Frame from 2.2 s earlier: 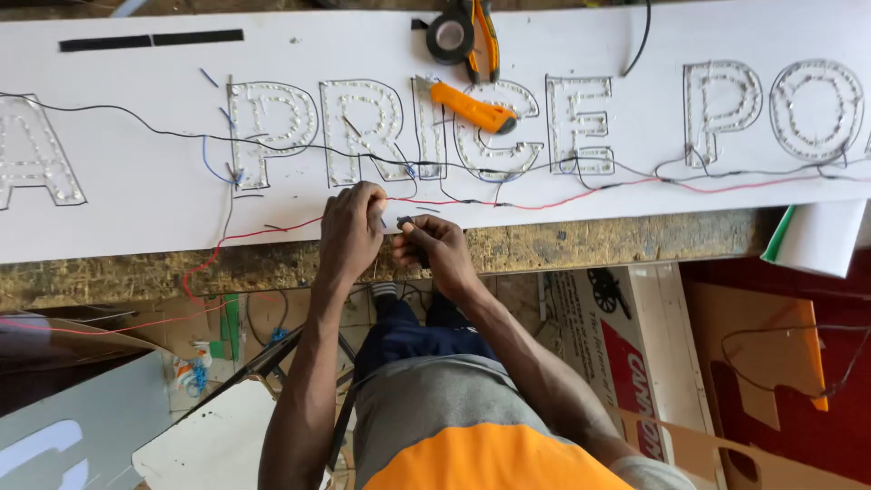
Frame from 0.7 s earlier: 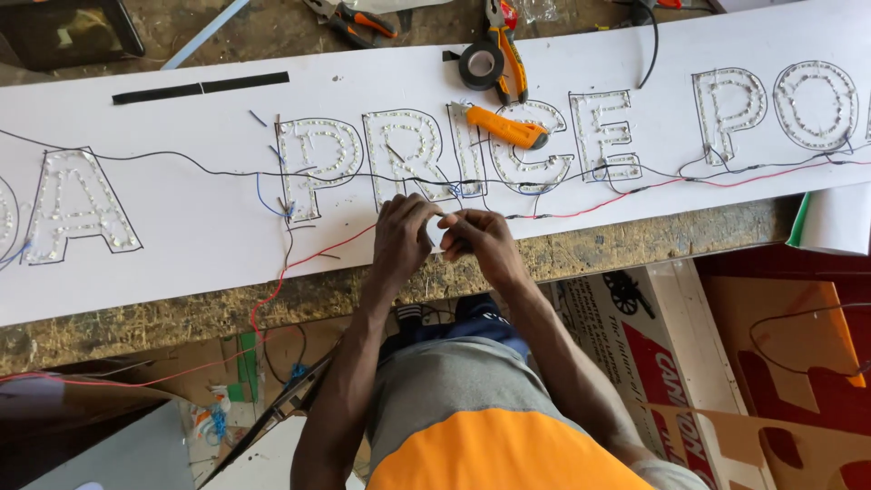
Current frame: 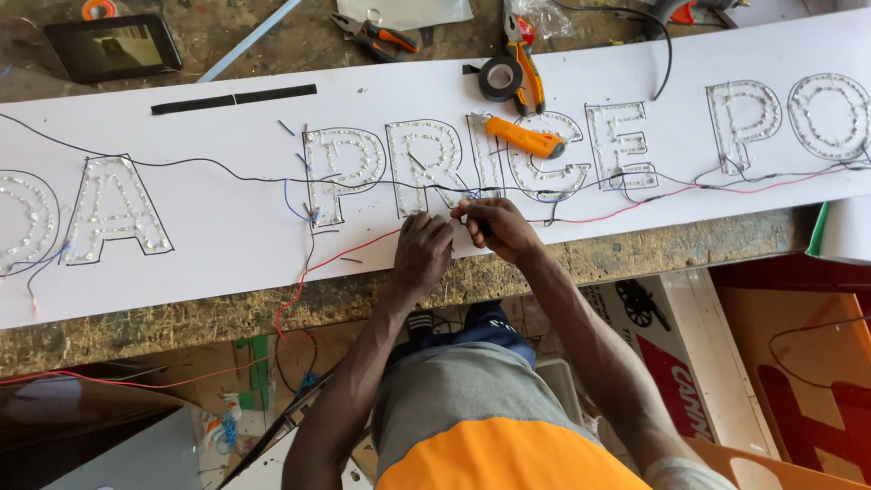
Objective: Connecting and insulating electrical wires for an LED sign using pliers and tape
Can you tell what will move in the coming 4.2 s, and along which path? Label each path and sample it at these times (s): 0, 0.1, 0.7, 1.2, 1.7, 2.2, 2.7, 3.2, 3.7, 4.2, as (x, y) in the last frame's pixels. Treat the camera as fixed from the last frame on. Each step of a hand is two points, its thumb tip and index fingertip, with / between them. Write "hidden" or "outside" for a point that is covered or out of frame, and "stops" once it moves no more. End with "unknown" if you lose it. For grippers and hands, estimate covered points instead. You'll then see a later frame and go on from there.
short strip of black tape: (474, 218) (481, 226) (438, 200) (457, 217) (470, 215) (470, 210) (465, 231) (477, 209) (470, 200) (468, 236)
long red wire: (446, 222) (449, 221) (445, 217) (448, 218) (459, 223) (458, 223) (458, 221) (464, 219) (459, 216) (464, 223)
left hand: (452, 234)/(457, 227) (451, 238)/(459, 229) (459, 224)/(461, 225) (455, 215)/(442, 234) (459, 237)/(461, 246) (461, 233)/(464, 233) (461, 221)/(450, 242) (459, 235)/(465, 239) (462, 222)/(467, 219) (469, 233)/(472, 236)
right hand: (462, 202)/(458, 214) (463, 203)/(458, 216) (466, 230)/(463, 193) (453, 234)/(454, 223) (469, 205)/(465, 205) (459, 208)/(457, 205) (472, 222)/(463, 190) (471, 199)/(466, 197) (459, 203)/(455, 196) (478, 222)/(466, 189)

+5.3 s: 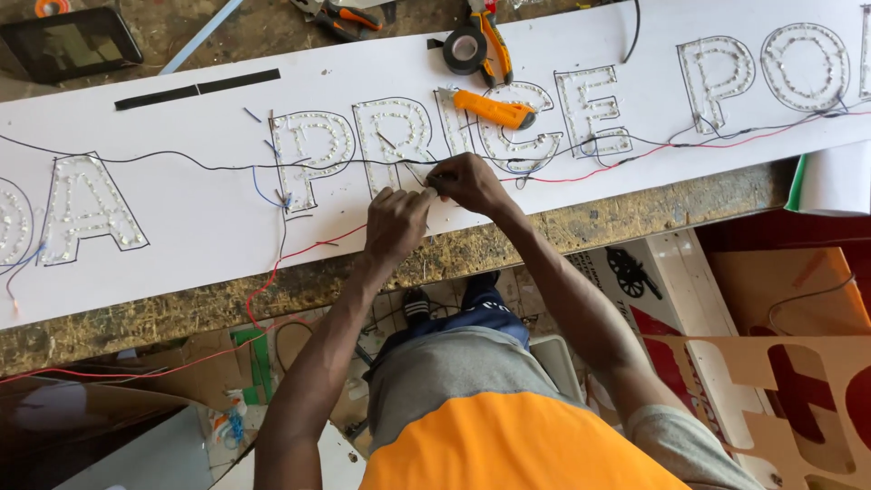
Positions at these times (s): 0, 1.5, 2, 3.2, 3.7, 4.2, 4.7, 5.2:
short strip of black tape: (433, 184) (444, 198) (429, 196) (437, 201) (425, 198) (423, 199) (422, 202) (427, 186)
left hand: (429, 201)/(433, 198) (438, 213)/(443, 213) (424, 187)/(422, 195) (432, 207)/(435, 209) (426, 186)/(426, 186) (416, 206)/(425, 196) (403, 202)/(416, 210) (419, 211)/(427, 211)
right hand: (429, 185)/(425, 183) (443, 200)/(435, 204) (437, 207)/(434, 200) (444, 206)/(441, 205) (434, 213)/(433, 195) (430, 200)/(429, 196) (423, 199)/(424, 196) (427, 185)/(429, 187)

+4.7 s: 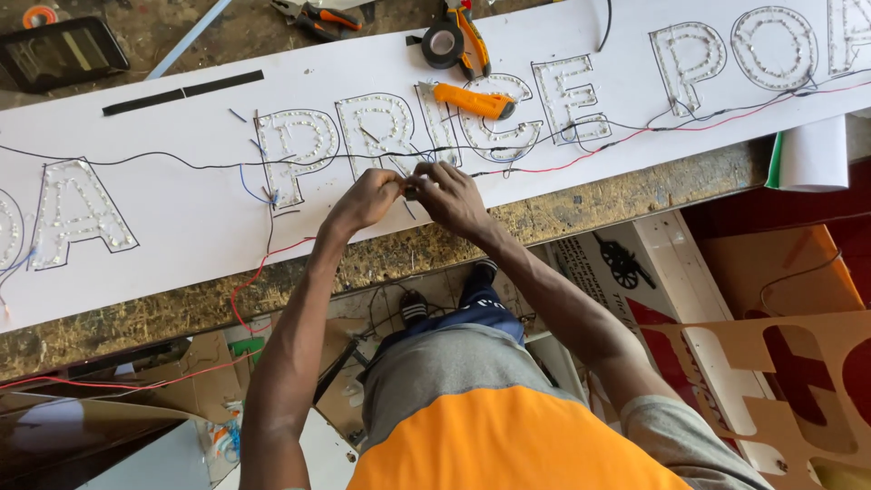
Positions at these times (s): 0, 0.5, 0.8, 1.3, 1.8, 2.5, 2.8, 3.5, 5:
short strip of black tape: (410, 189) (414, 173) (420, 176) (429, 180) (417, 195) (419, 188) (425, 191) (428, 185) (398, 178)
long red wire: (407, 191) (409, 186) (408, 189) (414, 188) (406, 195) (414, 188) (422, 191) (423, 185) (395, 147)
left hand: (391, 190)/(404, 199) (407, 199)/(414, 199) (416, 192)/(419, 189) (415, 197)/(422, 191) (404, 192)/(421, 193) (415, 201)/(417, 203) (412, 201)/(415, 201) (418, 191)/(419, 192) (396, 162)/(391, 151)
right hand: (410, 186)/(411, 182) (413, 172)/(415, 174) (415, 178)/(416, 184) (416, 183)/(411, 163) (421, 194)/(415, 189) (419, 185)/(416, 187) (435, 190)/(419, 159) (434, 189)/(428, 176) (412, 158)/(403, 154)

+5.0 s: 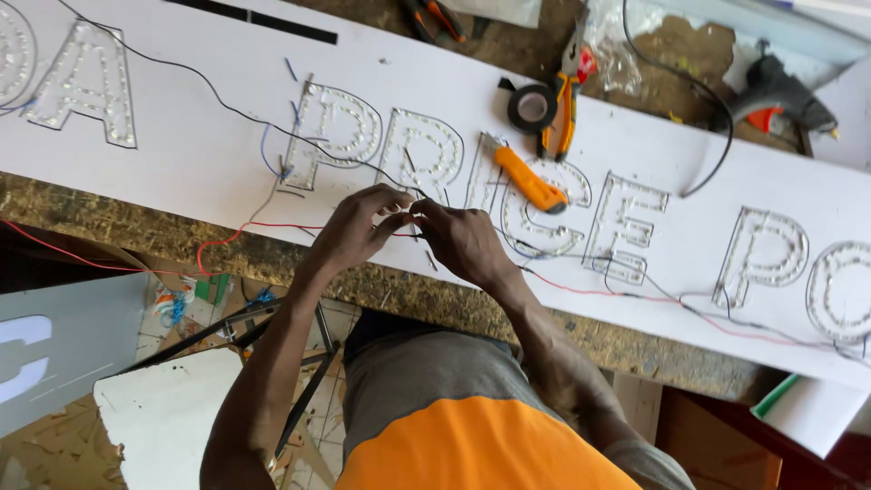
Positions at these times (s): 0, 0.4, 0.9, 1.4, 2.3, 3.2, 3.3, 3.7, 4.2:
short strip of black tape: (412, 212) (424, 244) stops
short strip of black tape: (208, 7) (208, 7) (208, 6) outside (307, 235) (288, 249) (277, 245) (259, 222) (254, 210)
long red wire: (408, 218) (380, 240) stops
left hand: (408, 219)/(409, 205) (239, 67)/(245, 48) (228, 10)/(232, 8) outside (266, 234)/(275, 235) (240, 229)/(251, 211) (231, 225)/(243, 208) (217, 221)/(230, 216) (203, 183)/(217, 182)
right hand: (424, 226)/(417, 218) (308, 147)/(297, 133) (253, 57)/(250, 44) (223, 44)/(229, 42) (319, 223)/(292, 222) (309, 310)/(298, 279) (302, 305)/(291, 273) (273, 242)/(273, 227) (269, 242)/(270, 235)

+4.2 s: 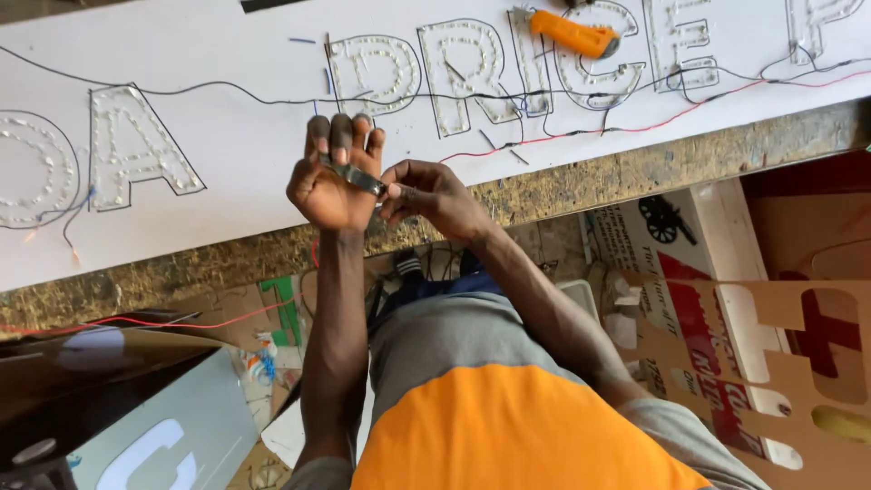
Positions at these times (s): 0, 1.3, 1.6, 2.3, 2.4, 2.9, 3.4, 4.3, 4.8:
short strip of black tape: (352, 176) (408, 156) (396, 168) (406, 177) (408, 179) (457, 169) (516, 181) (493, 235) (484, 191)
left hand: (313, 155)/(321, 152) (397, 172)/(394, 165) (373, 162)/(382, 169) (392, 169)/(397, 178) (392, 169)/(397, 179) (400, 189)/(415, 195) (460, 208)/(460, 205) (484, 234)/(477, 232) (473, 191)/(468, 193)
right hand: (388, 191)/(381, 188) (393, 178)/(396, 171) (401, 180)/(401, 176) (408, 187)/(410, 182) (410, 187)/(411, 183) (466, 170)/(464, 165) (514, 176)/(521, 157) (486, 245)/(489, 152) (481, 194)/(475, 184)

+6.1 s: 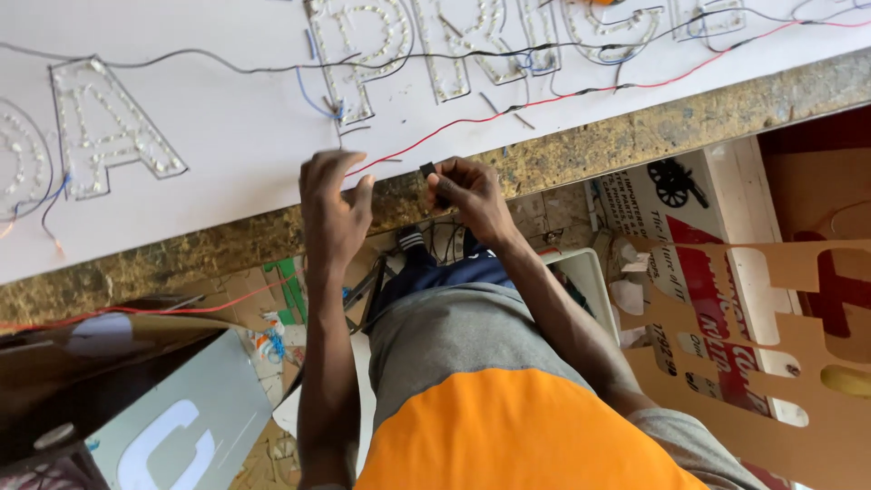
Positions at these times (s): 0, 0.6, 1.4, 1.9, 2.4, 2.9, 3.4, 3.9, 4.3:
short strip of black tape: (429, 171) (350, 185) (324, 172) (320, 180) (303, 174) (309, 157) (284, 160) (324, 179) (314, 171)
long red wire: (442, 129) (395, 139) (384, 151) (386, 157) (349, 152) stops
left hand: (369, 181)/(365, 159) (320, 171)/(325, 176) (306, 178)/(312, 169) (304, 187)/(316, 175) (312, 182)/(318, 180) (310, 174)/(316, 166) (310, 179)/(315, 170) (316, 169)/(335, 178) (307, 166)/(330, 167)
right hand: (427, 177)/(427, 181) (349, 193)/(353, 193) (322, 181)/(326, 184) (325, 192)/(333, 203) (289, 166)/(297, 179) (298, 139)/(300, 155) (327, 165)/(324, 165) (330, 160)/(310, 164) (321, 191)/(317, 187)

